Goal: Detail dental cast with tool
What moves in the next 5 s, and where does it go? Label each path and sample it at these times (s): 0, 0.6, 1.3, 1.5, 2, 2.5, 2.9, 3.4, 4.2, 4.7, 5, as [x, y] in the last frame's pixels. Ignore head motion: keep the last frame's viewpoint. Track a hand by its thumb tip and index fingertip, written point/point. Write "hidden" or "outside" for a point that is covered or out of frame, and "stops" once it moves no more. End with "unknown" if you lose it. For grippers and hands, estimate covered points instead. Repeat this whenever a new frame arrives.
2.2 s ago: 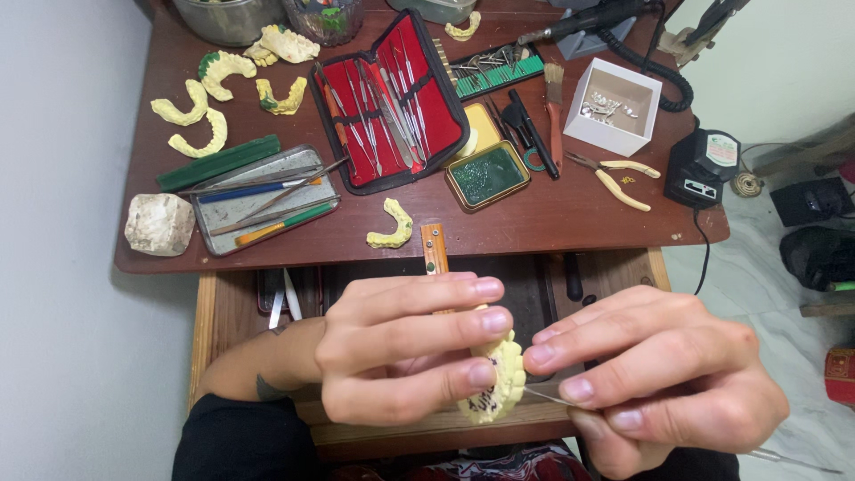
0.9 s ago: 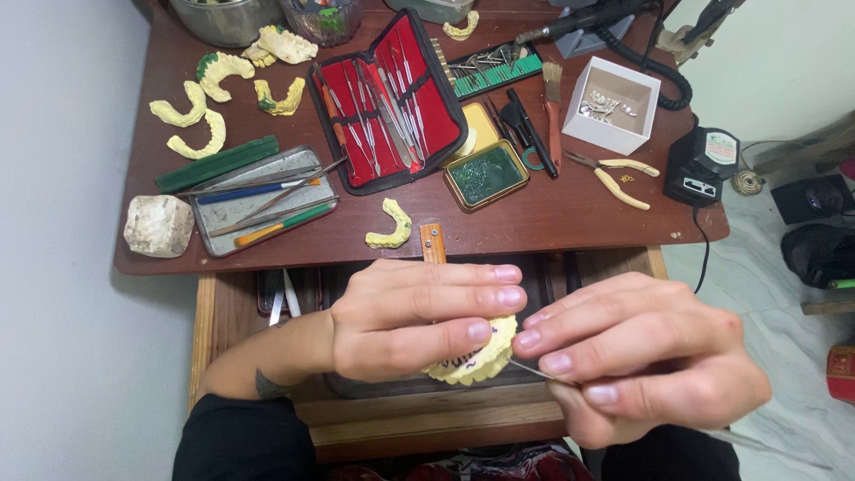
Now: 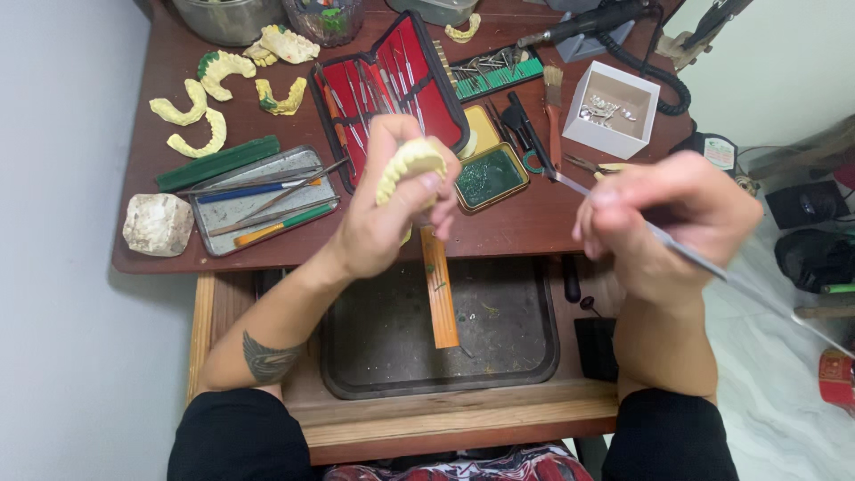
yellow dental cast with handwriting: [409, 163] [231, 63] [245, 115] stops
yellow dental cast with handwriting: [204, 140] [204, 140] [204, 140] [200, 139] [339, 190] [491, 247] [497, 298] [488, 308] [464, 305] [466, 298] [465, 310]
double-ended metal dental carver: [697, 261] [677, 159] [660, 169] [661, 167] [649, 151] [643, 271] [629, 305] [628, 308] [626, 343] [607, 373] [609, 363]
left hand: [441, 184]/[421, 157] [242, 52]/[238, 51] [238, 97]/[238, 101] [220, 124]/[198, 122] [189, 113]/[189, 112] [489, 279]/[465, 229] [487, 349]/[470, 283] [480, 368]/[475, 298] [426, 344]/[459, 255] [443, 325]/[459, 245] [467, 358]/[445, 286]
right hand: [604, 208]/[615, 202] [623, 91]/[621, 106] [593, 119]/[600, 130] [598, 118]/[603, 129] [582, 111]/[591, 91] [574, 273]/[591, 241] [575, 322]/[595, 298] [569, 324]/[588, 305] [553, 346]/[582, 327] [530, 351]/[560, 358] [526, 333]/[556, 323]

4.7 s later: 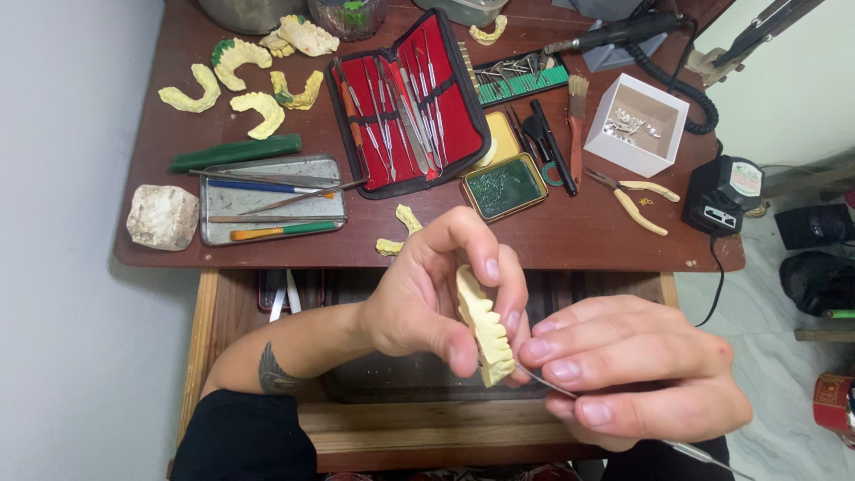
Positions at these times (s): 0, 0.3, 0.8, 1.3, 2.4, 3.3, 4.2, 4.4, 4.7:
yellow dental cast with handwriting: [485, 329] [484, 340] [485, 349] [499, 365] [495, 331] [504, 347] [513, 353] stops
double-ended metal dental carver: [639, 428] [641, 417] [679, 417] [650, 396] [647, 430] [634, 437] [618, 435] [611, 439] [611, 438]
left hand: [463, 363]/[484, 275] [488, 401]/[470, 326] [506, 397]/[452, 352] [524, 395]/[462, 391] [487, 313]/[502, 287] [501, 315]/[524, 309] [497, 317]/[523, 305] [492, 320]/[520, 302] [492, 324]/[518, 304]
right hand: [552, 393]/[586, 406] [549, 373]/[584, 367] [683, 416]/[608, 370] [533, 367]/[600, 373] [546, 381]/[585, 402] [509, 380]/[576, 400] [533, 388]/[582, 409] [530, 392]/[573, 413] [527, 392]/[576, 414]

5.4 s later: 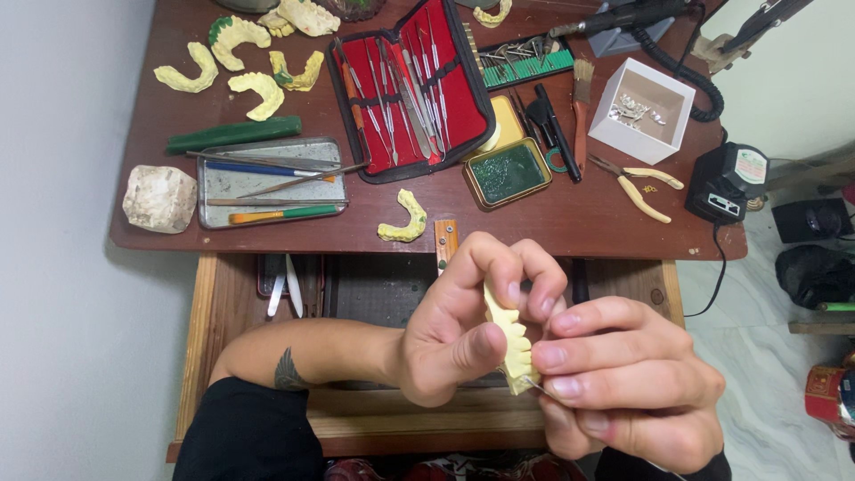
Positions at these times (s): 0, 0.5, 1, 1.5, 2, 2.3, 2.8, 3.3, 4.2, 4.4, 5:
yellow dental cast with handwriting: [510, 341] [507, 339] [508, 337] [506, 336] [506, 331] [508, 337] [507, 336] [511, 341] [504, 295] [507, 302] [510, 324]
double-ended metal dental carver: [621, 444] [621, 441] [620, 440] [614, 437] [616, 418] [624, 423] [622, 423] [648, 425] [685, 394] [674, 401] [669, 412]
left hand: [495, 339]/[508, 301] [493, 346]/[502, 302] [492, 338]/[505, 301] [494, 341]/[502, 298] [492, 324]/[505, 292] [497, 332]/[508, 299] [494, 336]/[506, 298] [493, 341]/[503, 302] [522, 349]/[530, 272] [514, 354]/[541, 269] [510, 351]/[576, 273]
right hand: [552, 402]/[593, 421] [535, 395]/[580, 419] [538, 392]/[580, 417] [527, 395]/[569, 417] [544, 379]/[587, 400] [543, 387]/[589, 408] [537, 387]/[587, 409] [582, 395]/[635, 415] [587, 361]/[638, 361] [574, 367]/[616, 367] [567, 368]/[612, 380]

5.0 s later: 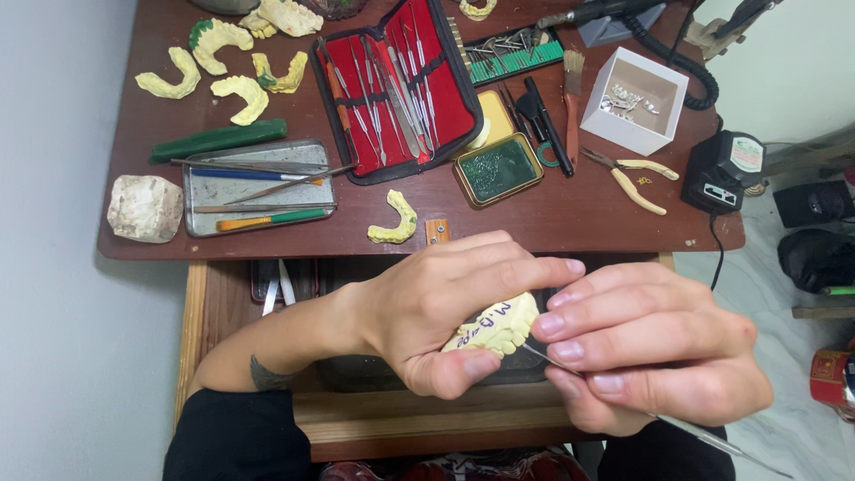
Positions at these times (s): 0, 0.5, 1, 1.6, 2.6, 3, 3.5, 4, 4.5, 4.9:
yellow dental cast with handwriting: [496, 327] [497, 343] [499, 347] [500, 344] [501, 342] [501, 350] stops
double-ended metal dental carver: [659, 416] [658, 416] [657, 416] [642, 412] [651, 404] [646, 416] [638, 421] [629, 416] [624, 405] [624, 410]
left hand: [496, 356]/[563, 273] [497, 373]/[561, 281] [504, 379]/[557, 279] [509, 378]/[544, 273] [516, 372]/[543, 279] [516, 387]/[542, 284] stops
right hand: [554, 372]/[600, 383] [556, 370]/[602, 386] [564, 374]/[605, 384] [559, 369]/[599, 380] [572, 365]/[607, 370] [571, 374]/[610, 389] [571, 380]/[605, 389] [563, 372]/[601, 384] [570, 372]/[609, 381] [564, 377]/[603, 386]

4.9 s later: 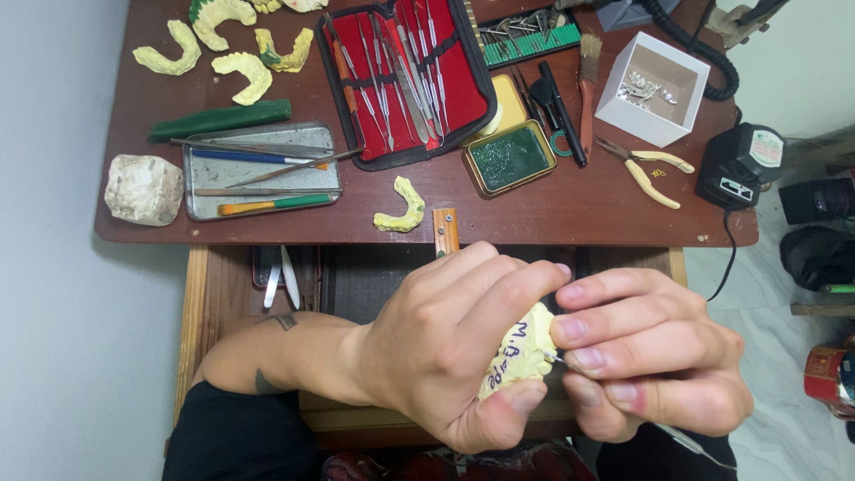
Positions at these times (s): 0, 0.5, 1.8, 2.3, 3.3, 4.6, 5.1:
yellow dental cast with handwriting: [521, 350] [521, 351] [521, 356] [524, 362] [541, 354] stops
double-ended metal dental carver: [643, 416] [640, 416] [643, 419] [656, 420] [673, 441] [668, 437] [661, 426]
left hand: [534, 391]/[557, 278] [535, 392]/[558, 282] [536, 398]/[556, 286] [534, 407]/[565, 293] [558, 415]/[575, 291] [563, 402]/[566, 287] [564, 407]/[567, 290]
right hand: [580, 379]/[620, 390] [577, 379]/[617, 394] [573, 382]/[614, 397] [596, 387]/[636, 404] [592, 397]/[639, 415] [583, 391]/[626, 413] [580, 386]/[626, 410]

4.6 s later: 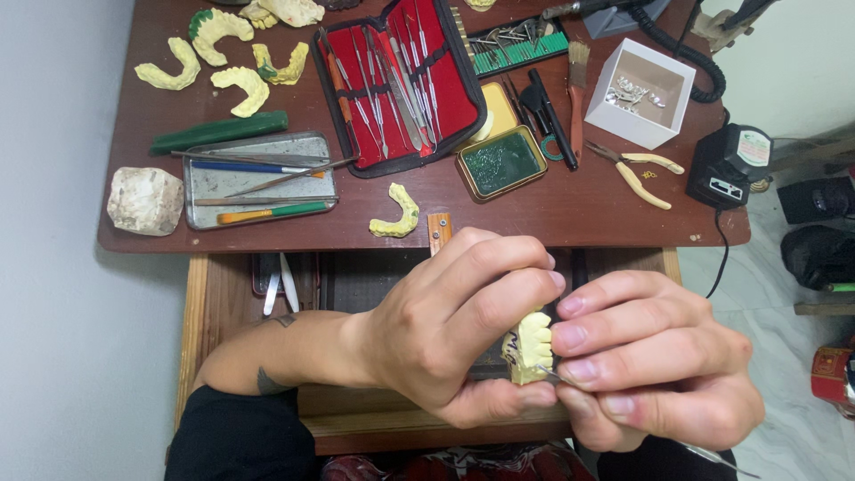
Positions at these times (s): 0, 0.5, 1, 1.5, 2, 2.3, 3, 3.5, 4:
left hand: [548, 395]/[551, 284] [549, 399]/[552, 287] [550, 399]/[551, 287] [543, 401]/[549, 285] [537, 402]/[550, 289] [526, 403]/[550, 289] [528, 408]/[551, 290] [532, 412]/[560, 289] [536, 412]/[559, 290]

